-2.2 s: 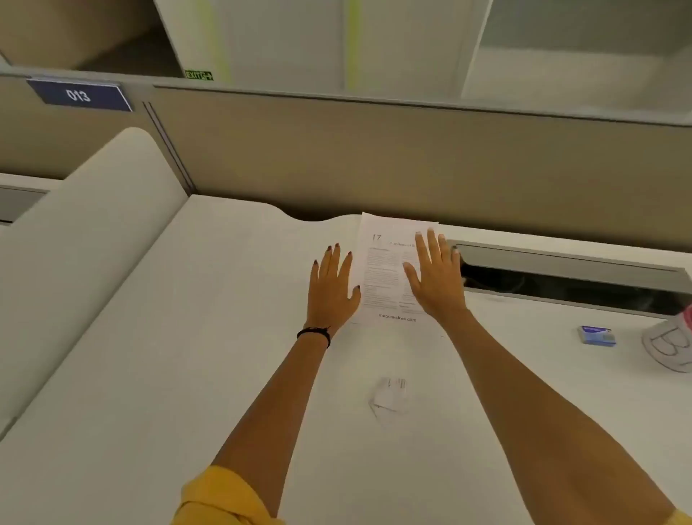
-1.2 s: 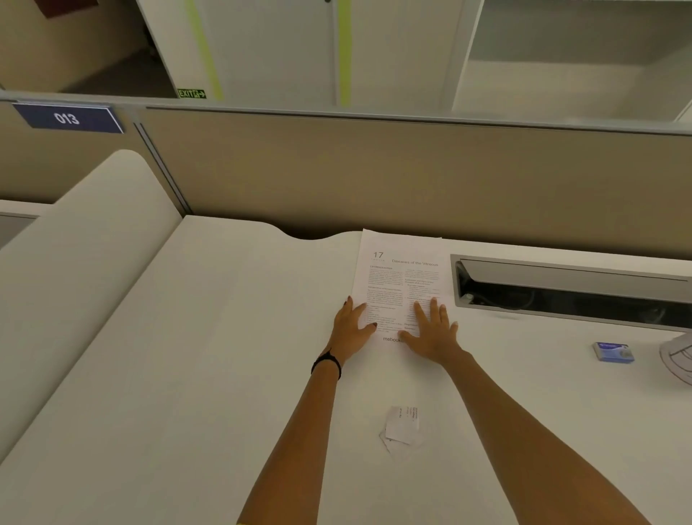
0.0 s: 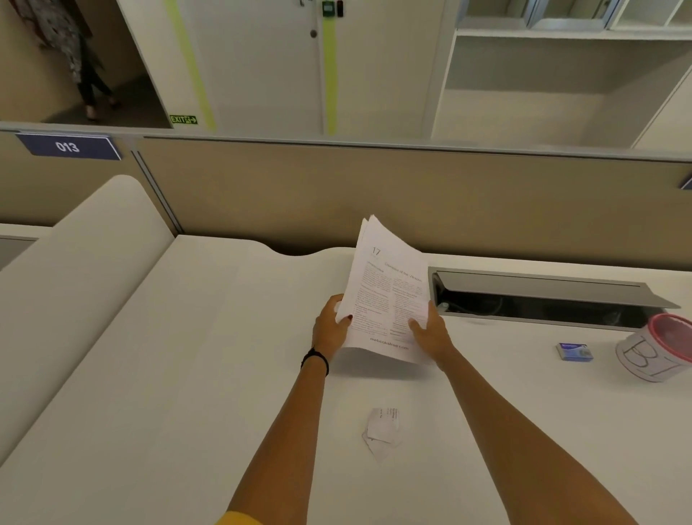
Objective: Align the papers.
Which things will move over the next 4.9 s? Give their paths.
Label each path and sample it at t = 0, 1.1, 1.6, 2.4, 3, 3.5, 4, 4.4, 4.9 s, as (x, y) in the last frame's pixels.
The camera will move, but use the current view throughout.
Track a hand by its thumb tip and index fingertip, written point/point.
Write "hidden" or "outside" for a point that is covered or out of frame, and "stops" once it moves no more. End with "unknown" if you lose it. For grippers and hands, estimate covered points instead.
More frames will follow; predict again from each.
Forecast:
stack of printed papers: (387, 297) (440, 318) (490, 357) (521, 422) (522, 447) (515, 443) (508, 444) (505, 445) (499, 442)
left hand: (355, 310)/(347, 294) (395, 328)/(385, 309) (431, 333)/(437, 330) (467, 377)/(471, 373) (476, 379)/(474, 381) (472, 373)/(469, 375) (463, 369)/(462, 376) (435, 353)/(443, 376) (424, 355)/(439, 373)
right hand: (407, 319)/(423, 302) (489, 333)/(489, 316) (534, 353)/(530, 332) (553, 397)/(550, 370) (554, 400)/(557, 377) (548, 396)/(548, 370) (543, 394)/(542, 368) (543, 387)/(544, 367) (540, 393)/(537, 378)

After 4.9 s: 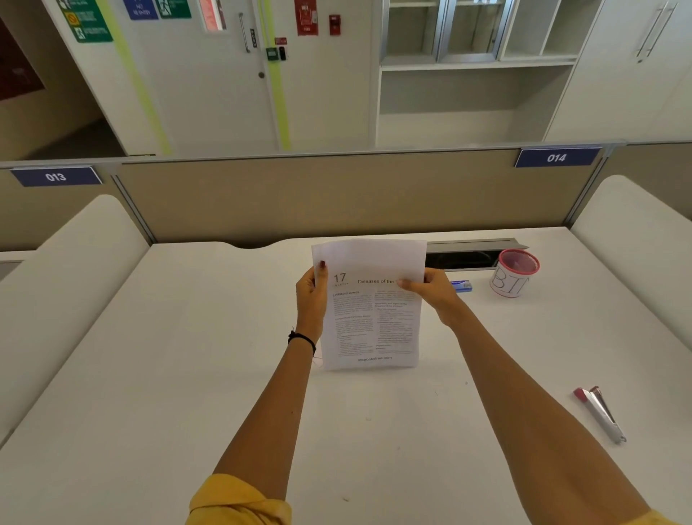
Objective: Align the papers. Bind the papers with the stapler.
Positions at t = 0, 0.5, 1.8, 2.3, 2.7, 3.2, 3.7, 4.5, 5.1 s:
stack of printed papers: (371, 307) (372, 304) (398, 299) (472, 318) (515, 331) (484, 342) (449, 341) (434, 350) (423, 352)
silver and pink stapler: (600, 413) (600, 413) (600, 413) (600, 413) (603, 388) (601, 372) (549, 309) (523, 314) (509, 315)
left hand: (324, 265)/(337, 278) (331, 267)/(337, 279) (369, 247)/(369, 260) (473, 250)/(468, 254) (515, 258)/(512, 254) (512, 271)/(513, 269) (492, 275)/(486, 275) (480, 283)/(476, 281) (470, 284)/(467, 281)
right hand: (397, 282)/(397, 275) (392, 275)/(396, 264) (440, 264)/(439, 260) (562, 337)/(567, 332) (574, 391)/(591, 397) (585, 369)/(588, 381) (530, 289)/(518, 291) (494, 291)/(485, 298) (480, 291)/(475, 303)

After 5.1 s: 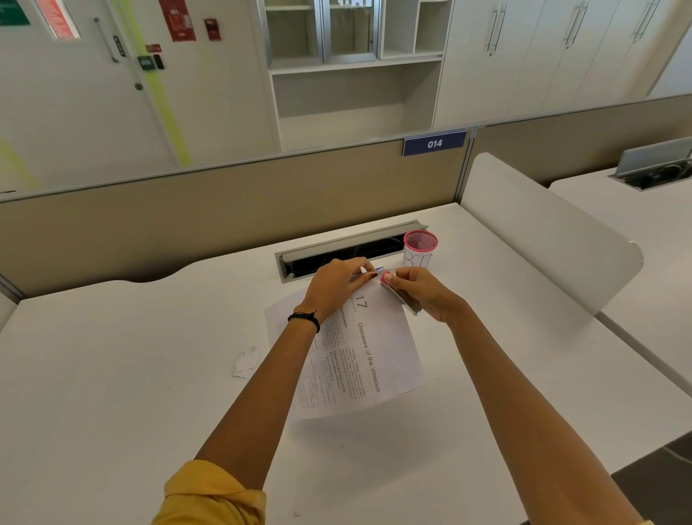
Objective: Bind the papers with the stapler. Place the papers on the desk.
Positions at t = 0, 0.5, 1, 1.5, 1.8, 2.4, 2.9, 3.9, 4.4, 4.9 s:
stack of printed papers: (343, 346) (345, 345) (351, 353) (339, 341) (351, 335) (344, 313) (303, 324) (311, 325) (298, 328) (290, 324)
silver and pink stapler: (402, 294) (404, 292) (415, 305) (477, 339) (496, 345) (500, 355) (504, 363) stops
left hand: (372, 272)/(371, 270) (373, 270)/(372, 267) (388, 294)/(382, 281) (374, 277)/(374, 270) (380, 265)/(385, 260) (371, 250)/(377, 242) (335, 261)/(334, 246) (313, 239)/(308, 211) (299, 238)/(294, 210) (286, 237)/(284, 214)
right hand: (383, 276)/(381, 289) (384, 273)/(381, 286) (395, 288)/(389, 297) (462, 341)/(475, 353) (481, 350)/(492, 354) (422, 261)/(412, 270) (344, 241)/(340, 251) (317, 234)/(314, 232) (307, 236)/(304, 230) (300, 236)/(296, 225)

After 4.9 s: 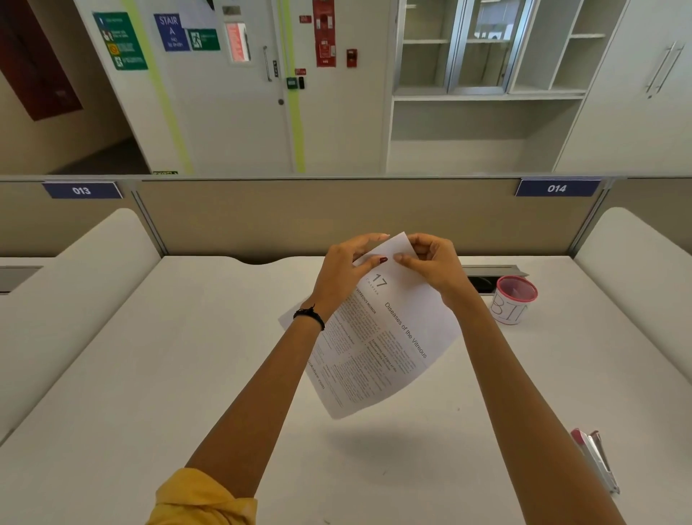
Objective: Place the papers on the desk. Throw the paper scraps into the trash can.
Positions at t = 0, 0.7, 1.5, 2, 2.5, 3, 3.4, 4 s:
stack of printed papers: (365, 336) (370, 278) (322, 265) (317, 293) (325, 290) (319, 291) stops
left hand: (383, 254)/(386, 233) (334, 270)/(333, 263) (285, 280)/(283, 291) (285, 299)/(282, 299) (285, 322)/(286, 313) (281, 325)/(282, 315) (290, 333)/(280, 315) (285, 361)/(276, 337)
right hand: (396, 256)/(394, 245) (388, 206)/(385, 202) (368, 245)/(384, 231) (344, 311)/(348, 302) (350, 314)/(344, 306) (346, 313)/(344, 305) (340, 329)/(345, 309) (359, 350)/(363, 328)

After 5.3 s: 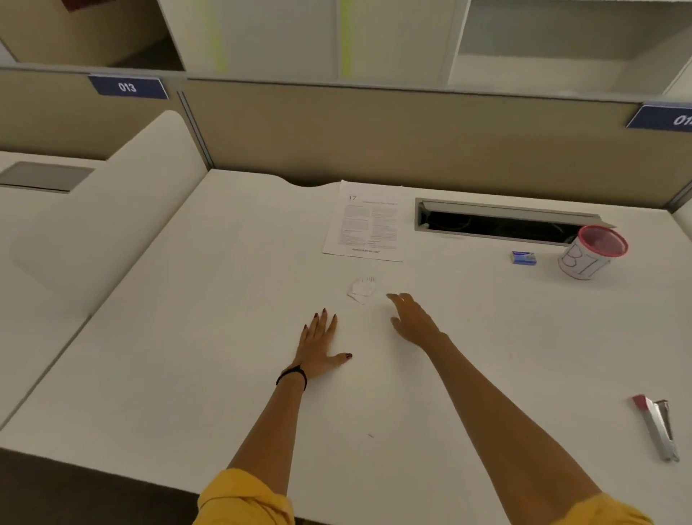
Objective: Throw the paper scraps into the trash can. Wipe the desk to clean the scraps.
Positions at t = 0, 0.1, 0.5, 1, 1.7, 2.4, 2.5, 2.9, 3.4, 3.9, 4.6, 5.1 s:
small white paper scraps: (363, 289) (363, 289) (364, 290) (364, 292) (414, 273) (387, 281) (401, 280) (500, 264) (600, 239) (591, 241) hidden hidden
left hand: (354, 353)/(333, 314) (354, 356)/(334, 314) (338, 347)/(326, 306) (348, 331)/(327, 292) (374, 302)/(352, 273) (376, 303)/(353, 273) (378, 301)/(357, 271) (413, 294)/(415, 271) (432, 290)/(436, 265) (430, 291)/(435, 268) (375, 303)/(383, 283) (319, 326)/(294, 301)
right hand: (395, 317)/(391, 293) (382, 318)/(376, 290) (368, 300)/(345, 275) (373, 296)/(369, 294) (408, 272)/(410, 277) (390, 280)/(389, 281) (404, 277)/(402, 280) (501, 263)/(500, 265) (607, 228)/(606, 235) (608, 234)/(622, 219) (457, 275)/(451, 262) (375, 298)/(366, 274)

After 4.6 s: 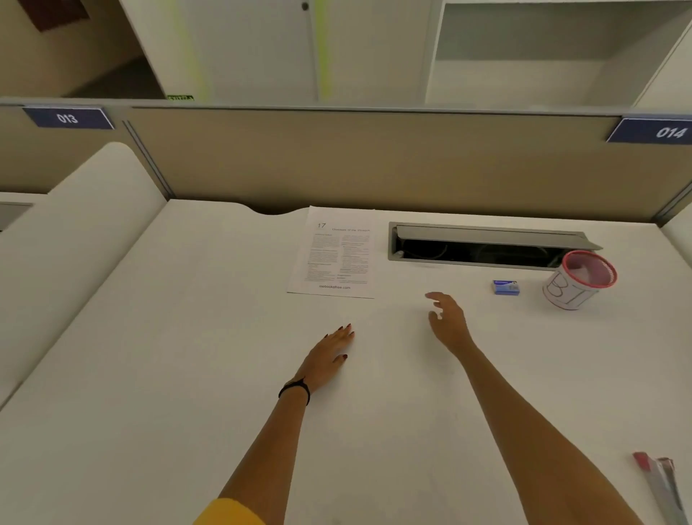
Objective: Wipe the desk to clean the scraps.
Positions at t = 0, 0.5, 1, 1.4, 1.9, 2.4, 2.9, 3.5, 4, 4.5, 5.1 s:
left hand: (343, 351)/(352, 326) (274, 390)/(250, 355) (261, 383)/(242, 352) (263, 383)/(242, 352) (289, 384)/(284, 354) (339, 397)/(347, 371) (342, 396)/(350, 370) (342, 400)/(351, 371) (350, 389)/(356, 362) (351, 381)/(357, 354) (354, 372)/(359, 347)
right hand: (433, 313)/(427, 298) (344, 345)/(333, 316) (276, 342)/(252, 318) (264, 354)/(261, 327) (365, 377)/(366, 348) (356, 466)/(351, 442) outside/(310, 508) (425, 425)/(434, 385) (522, 418)/(566, 420) (462, 387)/(486, 369) (451, 403)/(482, 383)

